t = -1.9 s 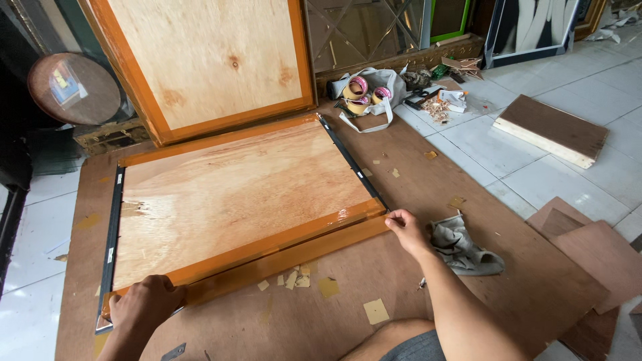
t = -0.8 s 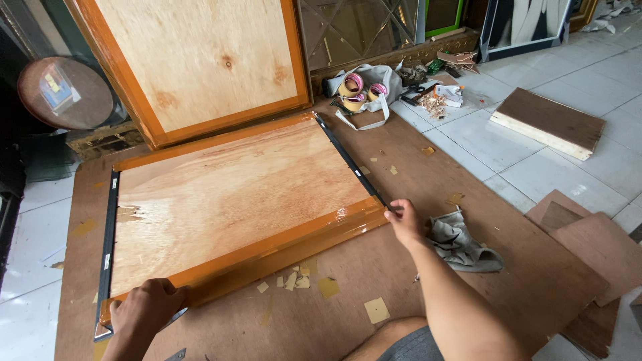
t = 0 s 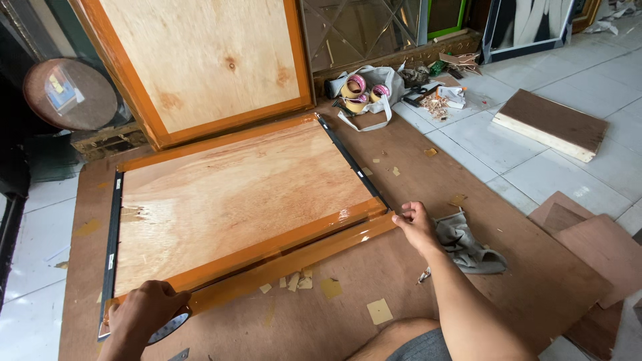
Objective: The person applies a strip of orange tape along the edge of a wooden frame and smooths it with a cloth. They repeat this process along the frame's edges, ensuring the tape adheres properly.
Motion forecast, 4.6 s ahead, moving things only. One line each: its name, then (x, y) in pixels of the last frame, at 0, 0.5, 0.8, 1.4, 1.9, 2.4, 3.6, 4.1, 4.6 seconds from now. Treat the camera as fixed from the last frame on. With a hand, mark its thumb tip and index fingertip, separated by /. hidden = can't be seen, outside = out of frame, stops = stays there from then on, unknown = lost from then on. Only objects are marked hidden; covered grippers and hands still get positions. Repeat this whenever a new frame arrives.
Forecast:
roll of orange tape: (171, 319) (173, 315) (173, 307) (174, 307) (174, 307) (173, 308) (187, 301) (175, 323) (175, 317)
left hand: (184, 299)/(176, 313) (187, 295)/(180, 309) (187, 288)/(177, 301) (188, 286)/(177, 298) (188, 287)/(177, 299) (188, 287)/(176, 301) (196, 289)/(185, 302) (192, 298)/(180, 310) (197, 293)/(181, 301)
right hand: (394, 217)/(403, 208) (390, 217)/(397, 207) (388, 215)/(396, 206) (387, 214)/(395, 205) (386, 214)/(395, 205) (385, 214)/(398, 206) (408, 215)/(402, 206) (380, 217)/(379, 209) (343, 244)/(347, 234)

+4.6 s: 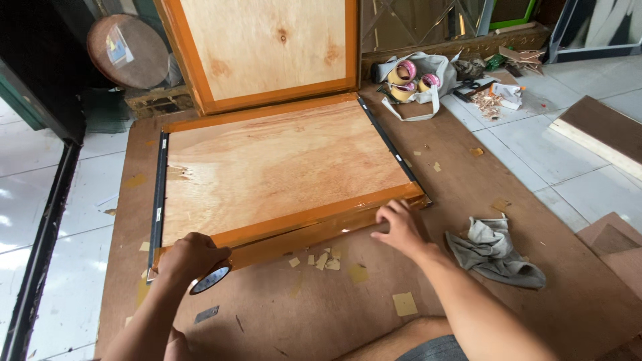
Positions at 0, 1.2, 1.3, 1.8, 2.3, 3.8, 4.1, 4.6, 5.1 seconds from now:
roll of orange tape: (210, 275) (213, 274) (214, 273) (216, 269) (213, 274) (195, 272) (198, 273) (210, 265) (264, 288)
left hand: (232, 256)/(216, 262) (225, 256)/(218, 256) (223, 258)/(219, 254) (224, 252)/(217, 253) (224, 255)/(218, 256) (216, 277)/(204, 272) (217, 281)/(206, 274) (228, 277)/(217, 271) (262, 300)/(241, 283)
right hand: (375, 231)/(380, 223) (337, 233)/(338, 235) (337, 234)/(338, 236) (334, 235)/(334, 234) (376, 222)/(366, 220) (395, 217)/(390, 201) (388, 210)/(373, 215) (419, 211)/(416, 181) (436, 226)/(414, 202)

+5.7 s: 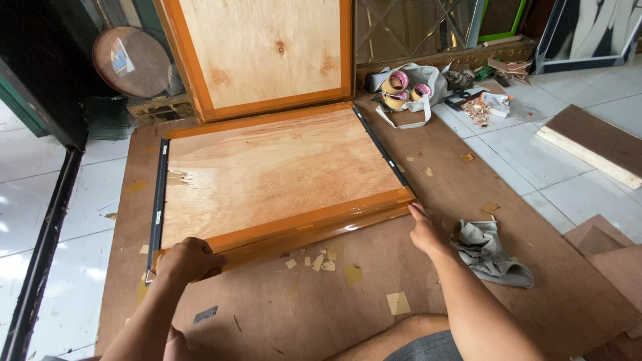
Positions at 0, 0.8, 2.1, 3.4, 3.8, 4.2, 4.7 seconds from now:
roll of orange tape: (208, 268) (199, 269) (201, 265) (211, 264) (193, 285) (207, 266) (210, 269)
left hand: (226, 264)/(213, 267) (221, 264)/(193, 268) (222, 260)/(197, 266) (219, 257)/(209, 258) (218, 265)/(203, 271) (215, 260)/(206, 257) (213, 261)/(208, 256)
right hand: (419, 229)/(410, 206) (386, 212)/(362, 211) (400, 211)/(383, 190) (417, 223)/(419, 210) (417, 225)/(420, 210) (416, 231)/(418, 212) (407, 241)/(421, 208)

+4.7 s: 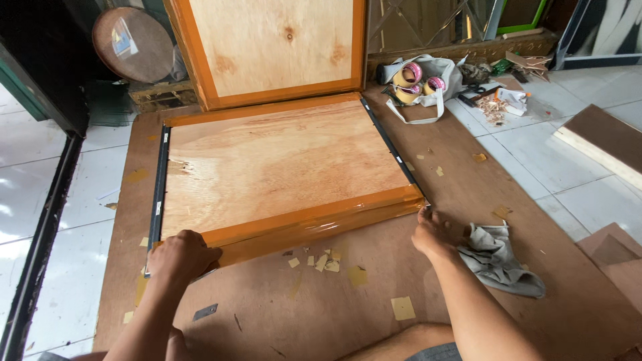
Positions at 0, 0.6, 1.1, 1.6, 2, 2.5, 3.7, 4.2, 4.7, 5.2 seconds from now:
roll of orange tape: (207, 265) (215, 258) (222, 255) (227, 251) (226, 252) (230, 253) (210, 252) (213, 253) stops
grey cloth: (499, 261) (499, 261) (486, 254) (357, 243) (334, 237) (341, 247) (423, 232) stops
left hand: (210, 257)/(205, 251) (218, 250)/(208, 250) (220, 246)/(209, 241) (216, 249)/(227, 235) (214, 249)/(225, 232) (222, 252)/(225, 231) (212, 252)/(197, 229) (219, 243)/(213, 230) (215, 245)/(209, 236) (216, 243)/(216, 234)
right hand: (411, 241)/(427, 207) (409, 235)/(427, 207) (478, 247)/(488, 234) (345, 223)/(338, 223) (327, 232)/(329, 239) (325, 241)/(322, 235) (408, 222)/(410, 203) stops

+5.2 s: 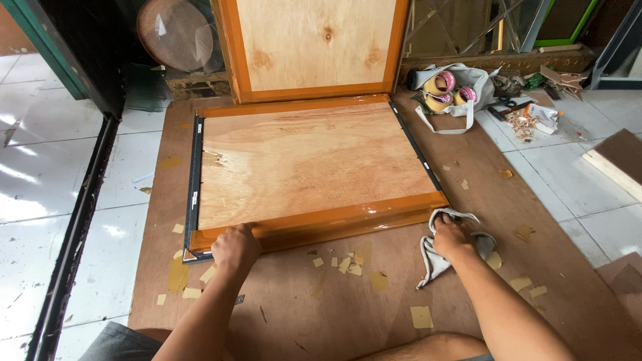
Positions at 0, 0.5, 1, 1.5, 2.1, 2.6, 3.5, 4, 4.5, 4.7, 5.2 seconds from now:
roll of orange tape: (253, 249) (251, 253) (255, 252) (259, 253) (263, 252) (236, 271) (231, 265) stops
grey cloth: (449, 246) (350, 256) (420, 235) (393, 247) (444, 243) (474, 257) stops
left hand: (253, 239)/(252, 230) (250, 235)/(255, 232) (250, 241)/(256, 230) (257, 249)/(259, 231) (282, 262)/(307, 209) (245, 273)/(249, 262) (243, 259)/(246, 258) (241, 258)/(244, 255) stops
right hand: (436, 235)/(438, 214) (329, 241)/(323, 238) (423, 224)/(412, 218) (404, 232)/(395, 224) (444, 231)/(442, 217) (473, 229)/(492, 215) (426, 226)/(422, 230) (421, 218)/(421, 220) (423, 220)/(416, 213) (422, 222)/(414, 229) (418, 218)/(419, 221)

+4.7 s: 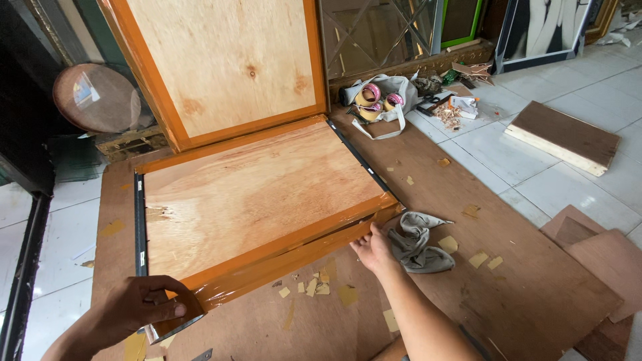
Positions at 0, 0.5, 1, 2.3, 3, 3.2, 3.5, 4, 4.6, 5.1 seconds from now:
right hand: (372, 223)/(367, 232) (367, 221)/(367, 224) (357, 237)/(373, 229) (366, 231)/(359, 229) (367, 222)/(366, 226) stops

